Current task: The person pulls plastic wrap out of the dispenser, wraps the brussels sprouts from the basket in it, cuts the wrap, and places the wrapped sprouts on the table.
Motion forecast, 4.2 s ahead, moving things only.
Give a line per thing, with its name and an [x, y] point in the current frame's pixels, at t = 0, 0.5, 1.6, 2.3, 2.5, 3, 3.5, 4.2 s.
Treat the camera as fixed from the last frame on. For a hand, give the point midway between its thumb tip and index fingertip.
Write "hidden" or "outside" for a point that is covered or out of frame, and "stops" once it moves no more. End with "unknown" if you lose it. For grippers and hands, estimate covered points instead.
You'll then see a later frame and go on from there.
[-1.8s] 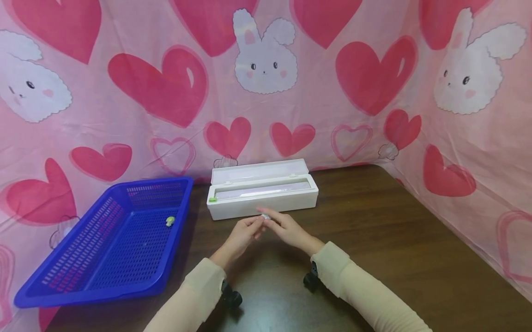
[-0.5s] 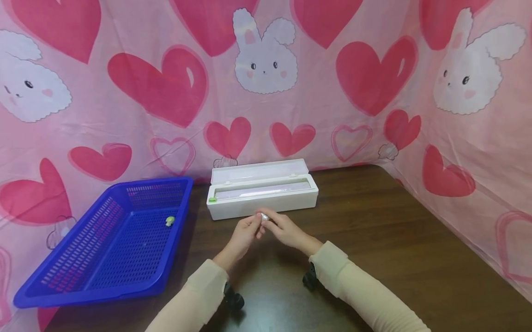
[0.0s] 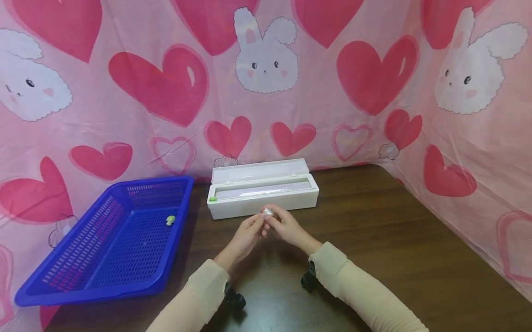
left hand: [266, 220] [264, 220] [266, 217] [264, 222] [265, 222] [263, 223] [263, 216] [247, 194]

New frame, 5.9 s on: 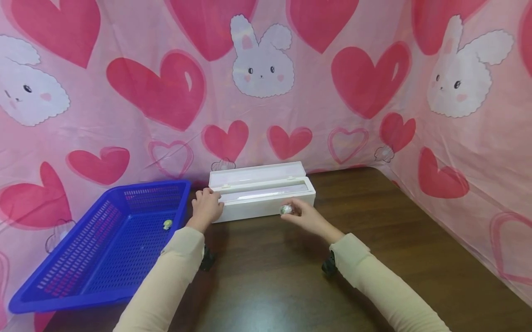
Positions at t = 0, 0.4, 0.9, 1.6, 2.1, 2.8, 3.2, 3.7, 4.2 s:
brussels sprout in plastic wrap: [286, 210] [290, 209] [298, 208] [312, 207] [316, 208] [318, 213] stops
right hand: [282, 213] [286, 212] [294, 210] [308, 209] [312, 209] [318, 215] [319, 218] [319, 212] [316, 191]

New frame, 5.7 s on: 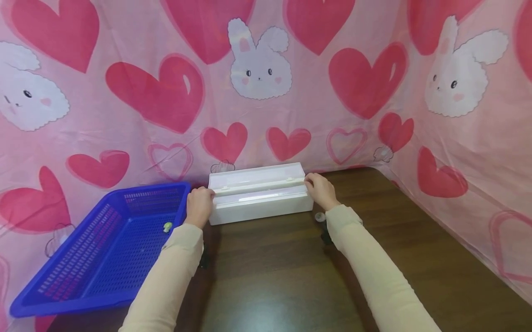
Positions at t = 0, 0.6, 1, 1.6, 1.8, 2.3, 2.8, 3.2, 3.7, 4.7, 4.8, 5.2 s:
clear plastic wrap sheet: [259, 192] [259, 189] [259, 187] [259, 182] [259, 182] [258, 181] [258, 184] [259, 192] [262, 205] [265, 233] stops
left hand: [211, 196] [207, 188] [203, 182] [198, 172] [197, 170] [193, 166] [188, 171] [187, 184] [198, 219] [212, 273] [213, 275] [214, 280]
right hand: [307, 183] [310, 175] [312, 169] [315, 159] [317, 157] [320, 155] [325, 160] [330, 173] [332, 200] [325, 245] [324, 249] [324, 258]

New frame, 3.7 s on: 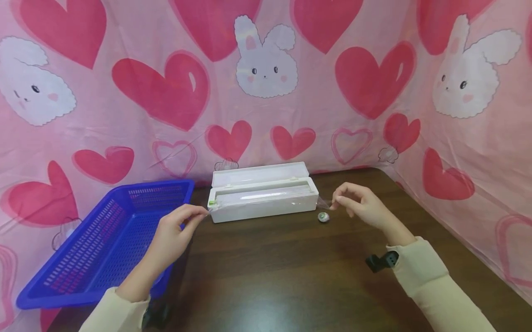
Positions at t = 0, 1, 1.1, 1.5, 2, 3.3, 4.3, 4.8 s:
clear plastic wrap sheet: [266, 204] [269, 232] [269, 234] stops
left hand: [202, 217] [215, 270] [216, 272] [218, 278] [217, 281] [222, 264] [217, 260] [214, 259]
right hand: [337, 200] [328, 245] [328, 249] [327, 258] [327, 261] [320, 253] stops

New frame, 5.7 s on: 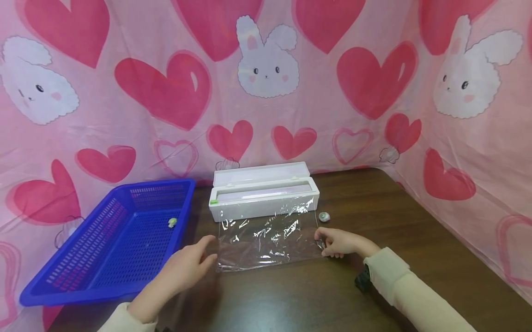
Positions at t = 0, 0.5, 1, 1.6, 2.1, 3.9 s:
left hand: [214, 249] [195, 201] [165, 167] [144, 173] [158, 195] unknown

